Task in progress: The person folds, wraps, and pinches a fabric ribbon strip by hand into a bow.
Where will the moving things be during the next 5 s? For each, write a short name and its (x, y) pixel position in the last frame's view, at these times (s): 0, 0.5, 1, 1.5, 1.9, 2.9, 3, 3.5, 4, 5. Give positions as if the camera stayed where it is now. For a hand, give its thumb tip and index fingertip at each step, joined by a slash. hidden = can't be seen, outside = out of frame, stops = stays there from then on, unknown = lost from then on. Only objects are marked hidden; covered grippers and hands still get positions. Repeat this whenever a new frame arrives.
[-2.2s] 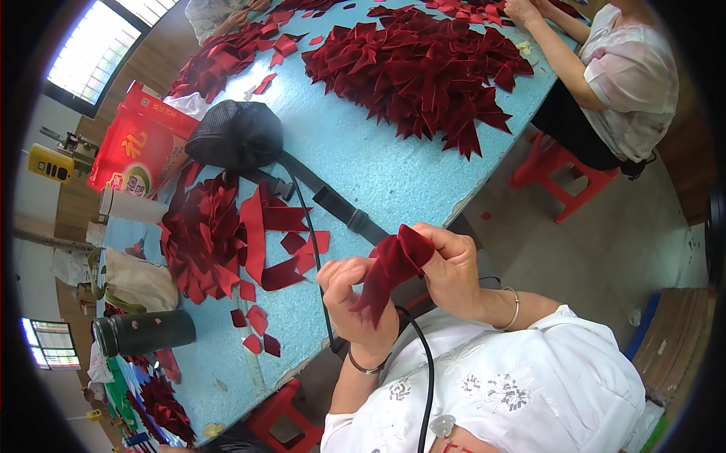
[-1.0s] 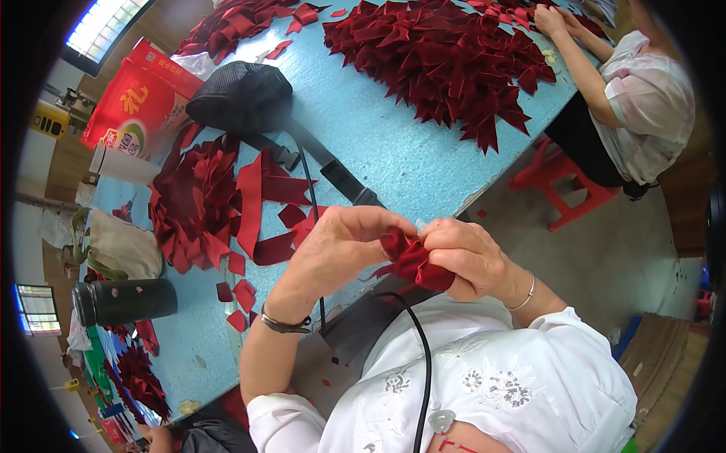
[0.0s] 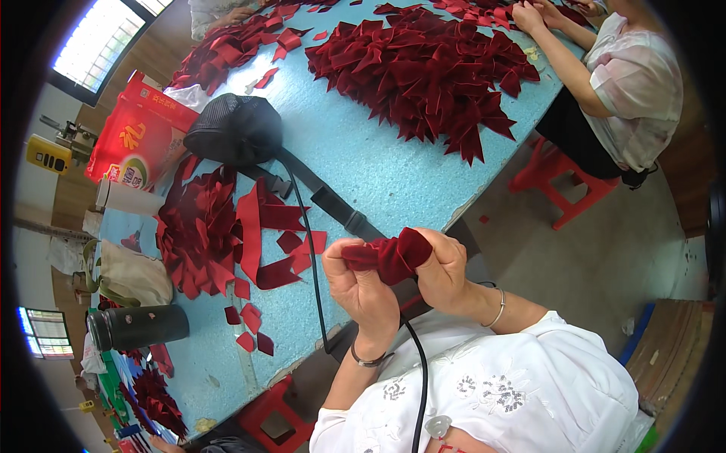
dark red velvet ribbon bow: (389, 256) (372, 253) (370, 258) (374, 253) (376, 256) (388, 260) (388, 260) (387, 257) (392, 264) (400, 269)
left hand: (360, 251)/(357, 244) (345, 258)/(330, 246) (345, 258)/(335, 249) (339, 255)/(328, 249) (342, 259)/(327, 249) (362, 249)/(367, 244) (362, 248)/(371, 245) (351, 247)/(344, 239) (358, 242)/(366, 241) (367, 256)/(371, 253)
right hand: (408, 242)/(408, 254) (393, 244)/(400, 252) (387, 245)/(395, 257) (397, 235)/(389, 253) (392, 234)/(395, 265) (398, 238)/(394, 230) (401, 238)/(395, 234) (408, 241)/(393, 243) (404, 246)/(398, 229) (417, 249)/(410, 240)

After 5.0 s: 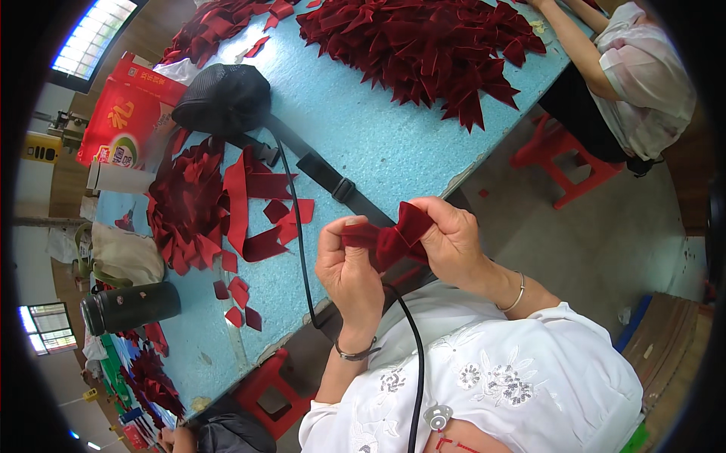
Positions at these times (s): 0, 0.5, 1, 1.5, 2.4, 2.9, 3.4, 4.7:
left hand: (356, 226)/(360, 223) (344, 224)/(341, 214) (343, 225)/(363, 224) (336, 223)/(344, 221) (339, 221)/(364, 238) (348, 226)/(377, 255) (344, 229)/(371, 253) (341, 228)/(370, 233)
right hand: (410, 219)/(403, 209) (407, 216)/(396, 219) (402, 222)/(395, 219) (405, 226)/(399, 215) (412, 219)/(410, 203) (415, 225)/(408, 210) (418, 223)/(417, 203) (409, 224)/(399, 208)

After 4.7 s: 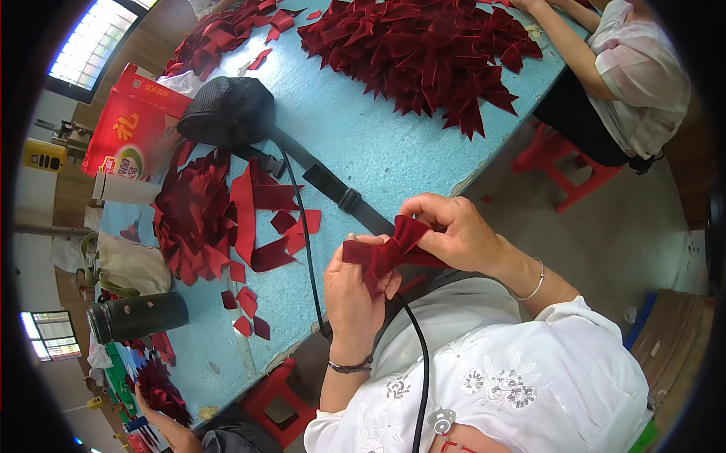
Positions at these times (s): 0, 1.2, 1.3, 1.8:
dark red velvet ribbon bow: (391, 250) (363, 238) (364, 237) (373, 236)
left hand: (346, 238)/(375, 242) (340, 250)/(348, 240) (345, 251)/(350, 241) (356, 248)/(358, 242)
right hand: (413, 233)/(403, 217) (383, 260)/(383, 250) (381, 258)/(382, 245) (393, 251)/(392, 244)

